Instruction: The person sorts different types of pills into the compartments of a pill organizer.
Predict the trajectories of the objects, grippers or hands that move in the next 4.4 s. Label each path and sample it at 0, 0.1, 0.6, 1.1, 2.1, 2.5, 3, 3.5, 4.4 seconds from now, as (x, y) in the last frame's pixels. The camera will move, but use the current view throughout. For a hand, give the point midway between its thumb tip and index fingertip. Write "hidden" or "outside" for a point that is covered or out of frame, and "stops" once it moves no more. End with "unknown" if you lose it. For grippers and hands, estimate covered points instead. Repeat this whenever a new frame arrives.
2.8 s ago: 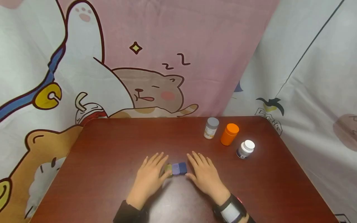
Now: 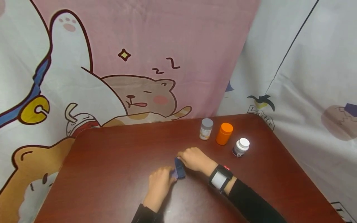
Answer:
white pill bottle with dark label: (240, 149) (240, 149) (240, 149) (240, 149) (240, 149) (240, 149) (239, 149) (235, 152) (190, 190)
white bottle cap: (244, 143) (244, 143) (244, 143) (244, 143) (244, 143) (243, 143) (242, 144) (238, 147) (194, 184)
left hand: (174, 176) (174, 176) (174, 177) (174, 176) (174, 176) (174, 175) (174, 173) (187, 176) (195, 190)
right hand: (177, 161) (177, 159) (176, 159) (182, 160) (215, 151) (231, 144) (241, 144) (237, 149) (190, 188)

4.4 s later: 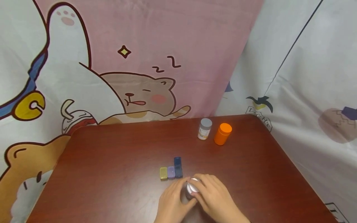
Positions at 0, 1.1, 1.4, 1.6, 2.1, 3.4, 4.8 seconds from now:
white pill bottle with dark label: (190, 191) (178, 208) (177, 208) (177, 207) (176, 205) (176, 203) (175, 201)
white bottle cap: (193, 185) (179, 202) (178, 202) (178, 201) (178, 199) stops
left hand: (194, 190) (184, 204) (183, 205) (182, 203) (180, 204) stops
right hand: (189, 189) (172, 205) (172, 205) (172, 204) (172, 203) stops

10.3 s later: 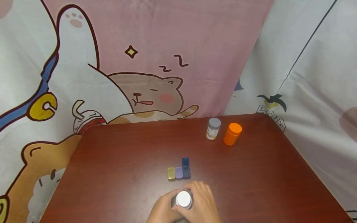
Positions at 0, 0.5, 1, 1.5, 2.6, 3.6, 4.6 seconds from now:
white bottle cap: (184, 198) (183, 199) (183, 197) (184, 198) (218, 192) (242, 202) (243, 201)
left hand: (187, 204) (186, 205) (187, 205) (186, 205) (186, 206) (181, 202) (178, 173)
right hand: (177, 202) (179, 203) (179, 201) (180, 201) (213, 195) (241, 207) (180, 206)

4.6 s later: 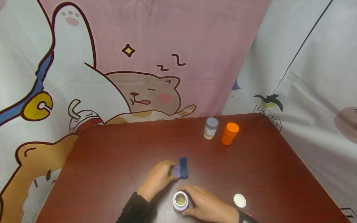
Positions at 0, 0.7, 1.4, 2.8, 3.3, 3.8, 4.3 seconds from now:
white pill bottle with dark label: (181, 202) (187, 190) (197, 174) (193, 168) stops
right hand: (178, 206) (185, 194) (193, 178) (193, 170) stops

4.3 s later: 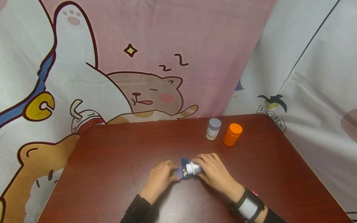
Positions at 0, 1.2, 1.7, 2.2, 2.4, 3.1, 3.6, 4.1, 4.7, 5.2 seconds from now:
white pill bottle with dark label: (195, 168) (197, 186) (189, 203) (185, 208) stops
left hand: (178, 176) (178, 176) (178, 176) (175, 178) (174, 184) (185, 209) stops
right hand: (195, 170) (195, 189) (187, 207) (185, 212) (184, 212) (185, 210) (193, 210) (215, 204) (236, 209) (237, 209)

